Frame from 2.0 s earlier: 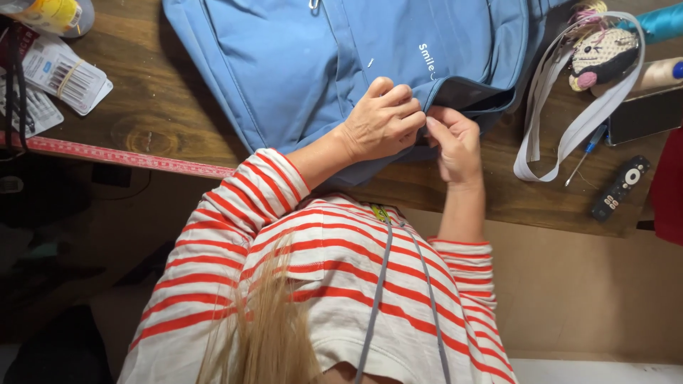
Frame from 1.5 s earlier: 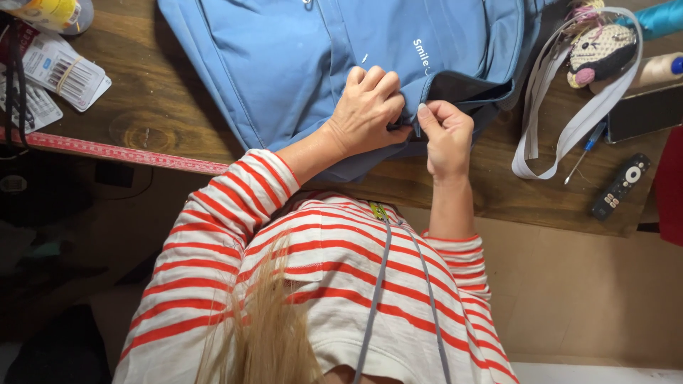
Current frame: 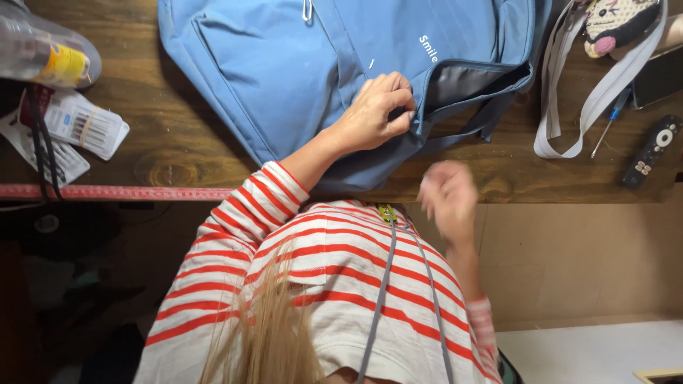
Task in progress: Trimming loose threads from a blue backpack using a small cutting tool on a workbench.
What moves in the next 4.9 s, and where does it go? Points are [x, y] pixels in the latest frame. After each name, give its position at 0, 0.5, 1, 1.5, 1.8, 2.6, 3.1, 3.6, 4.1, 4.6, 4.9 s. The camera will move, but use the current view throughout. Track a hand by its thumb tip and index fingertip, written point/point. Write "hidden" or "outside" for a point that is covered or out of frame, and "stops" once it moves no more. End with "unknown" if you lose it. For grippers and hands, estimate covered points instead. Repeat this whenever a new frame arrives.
yellow-green thread snips: [387, 213] [369, 216] [408, 161] [417, 156] [416, 153] [418, 152] [414, 151] [411, 153] [414, 152] stops
right hand: [425, 180]/[434, 172] [358, 227]/[376, 240] [426, 148]/[391, 154] [426, 142]/[404, 165] [424, 137]/[403, 160] [426, 135]/[408, 162] [422, 132]/[402, 155] [417, 130]/[401, 152] [421, 133]/[402, 153] stops

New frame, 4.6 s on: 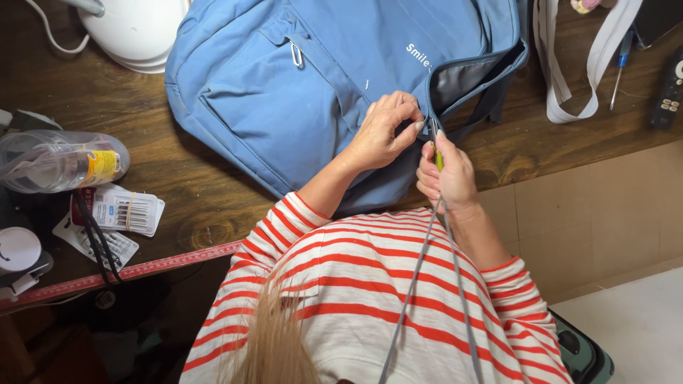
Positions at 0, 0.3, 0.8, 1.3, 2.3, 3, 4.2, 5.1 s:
yellow-green thread snips: [438, 153] [437, 153] [434, 147] [435, 150] [433, 140] [455, 123] [453, 158] [462, 163]
left hand: [421, 125]/[417, 128] [422, 124]/[417, 126] [421, 125]/[417, 126] [429, 123]/[419, 118] [424, 115]/[418, 122] [423, 118]/[416, 123] [437, 128]/[428, 132] [441, 132]/[429, 138]
right hand: [437, 132]/[424, 154] [437, 131]/[425, 156] [433, 122]/[421, 149] [437, 122]/[424, 149] [433, 124]/[420, 149] [424, 113]/[444, 111] [466, 138]/[430, 154] [477, 137]/[444, 144]

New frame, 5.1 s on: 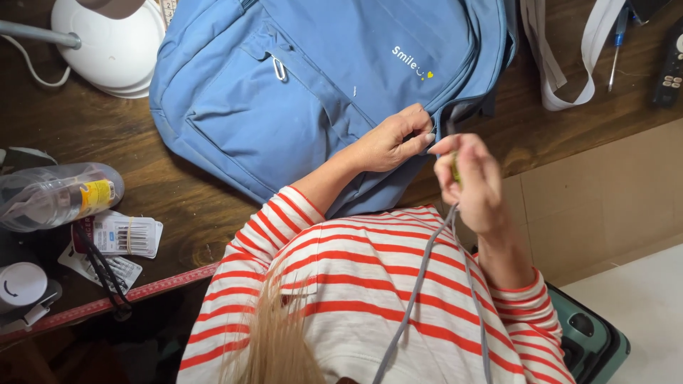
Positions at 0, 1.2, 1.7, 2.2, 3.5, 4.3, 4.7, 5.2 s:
yellow-green thread snips: [456, 167] [443, 162] [442, 165] [443, 168] [449, 167] [459, 126] [458, 149] [451, 90]
left hand: [433, 137]/[422, 143] [436, 143]/[426, 149] [438, 141]/[432, 154] [438, 142]/[429, 150] [438, 145]/[431, 150] [433, 135]/[415, 133] [430, 141]/[411, 144] [430, 141]/[426, 142]
right hand: [469, 141]/[437, 149] [450, 139]/[430, 160] [449, 142]/[428, 161] [447, 145]/[430, 166] [454, 146]/[435, 167] [442, 119]/[440, 128] [447, 141]/[443, 148] [426, 88]/[445, 90]

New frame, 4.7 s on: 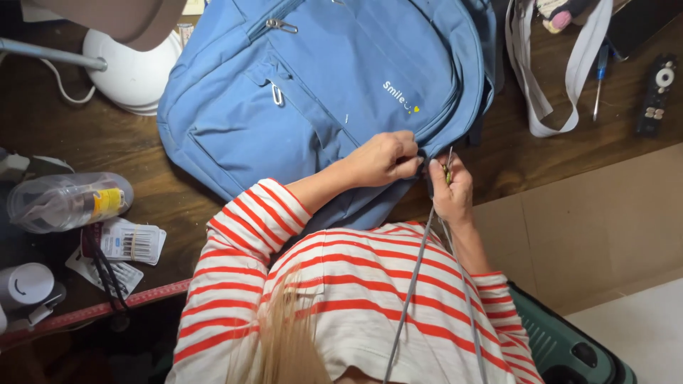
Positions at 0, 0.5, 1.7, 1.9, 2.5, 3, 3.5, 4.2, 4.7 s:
yellow-green thread snips: [448, 171] [439, 116] [451, 209] [428, 196] [427, 189] [428, 191] [428, 192] [465, 188] [451, 168]
left hand: [420, 162]/[403, 164] [417, 162]/[413, 163] [423, 162]/[421, 164] [423, 162]/[421, 165] [423, 163]/[424, 165] [426, 166]/[427, 168] [425, 166]/[426, 170] [425, 166]/[424, 171] [429, 155]/[415, 155]
right hand: [438, 163]/[434, 169] [416, 114]/[434, 116] [475, 187]/[427, 199] [444, 171]/[408, 186] [444, 164]/[412, 182] [446, 171]/[416, 188] [444, 170]/[413, 188] [443, 177]/[450, 172] [434, 152]/[436, 151]

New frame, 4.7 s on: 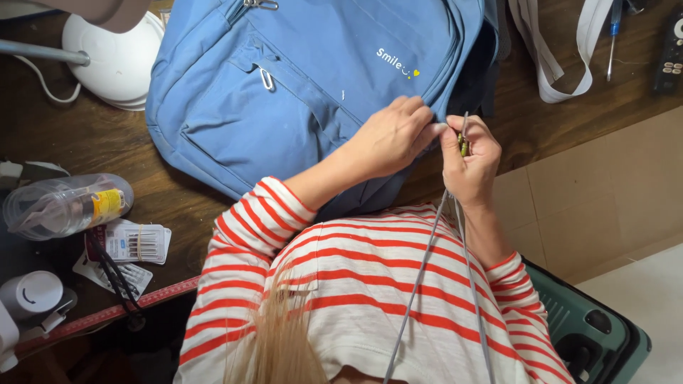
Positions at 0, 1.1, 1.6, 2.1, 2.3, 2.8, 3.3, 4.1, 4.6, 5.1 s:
yellow-green thread snips: [463, 140] [478, 177] [459, 166] [459, 168] [461, 169] [462, 165] [457, 163] [435, 85] [457, 112] [465, 139]
left hand: [440, 127]/[425, 129] [446, 135]/[441, 142] [449, 140]/[446, 146] [448, 142]/[447, 148] [452, 142]/[450, 147] [451, 145]/[448, 149] [449, 147]/[446, 148] [408, 134]/[406, 137] [421, 123]/[405, 120] [430, 121]/[432, 125]
right hand: [444, 124]/[447, 123] [496, 157]/[464, 155] [467, 141]/[444, 161] [460, 139]/[446, 162] [461, 139]/[448, 164] [464, 138]/[444, 163] [457, 138]/[446, 163] [407, 82]/[416, 94] [431, 110]/[432, 106] [449, 130]/[452, 123]

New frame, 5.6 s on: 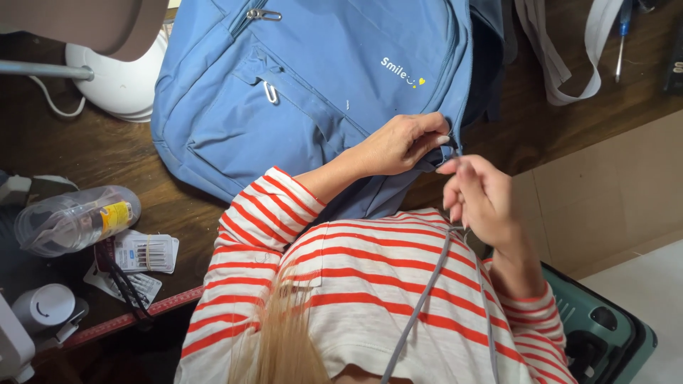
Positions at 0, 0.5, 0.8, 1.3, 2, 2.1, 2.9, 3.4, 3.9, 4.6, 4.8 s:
yellow-green thread snips: [462, 178] [458, 166] [456, 163] [458, 162] [459, 166] [463, 162] stops
right hand: [466, 163]/[445, 172] [472, 137]/[442, 164] [465, 133]/[441, 162] [467, 132]/[443, 160] [470, 153]/[441, 158] [482, 150]/[444, 163] [467, 144]/[451, 170] [466, 145]/[451, 169] [469, 142]/[451, 165] [470, 138]/[453, 163] [471, 135]/[455, 162]

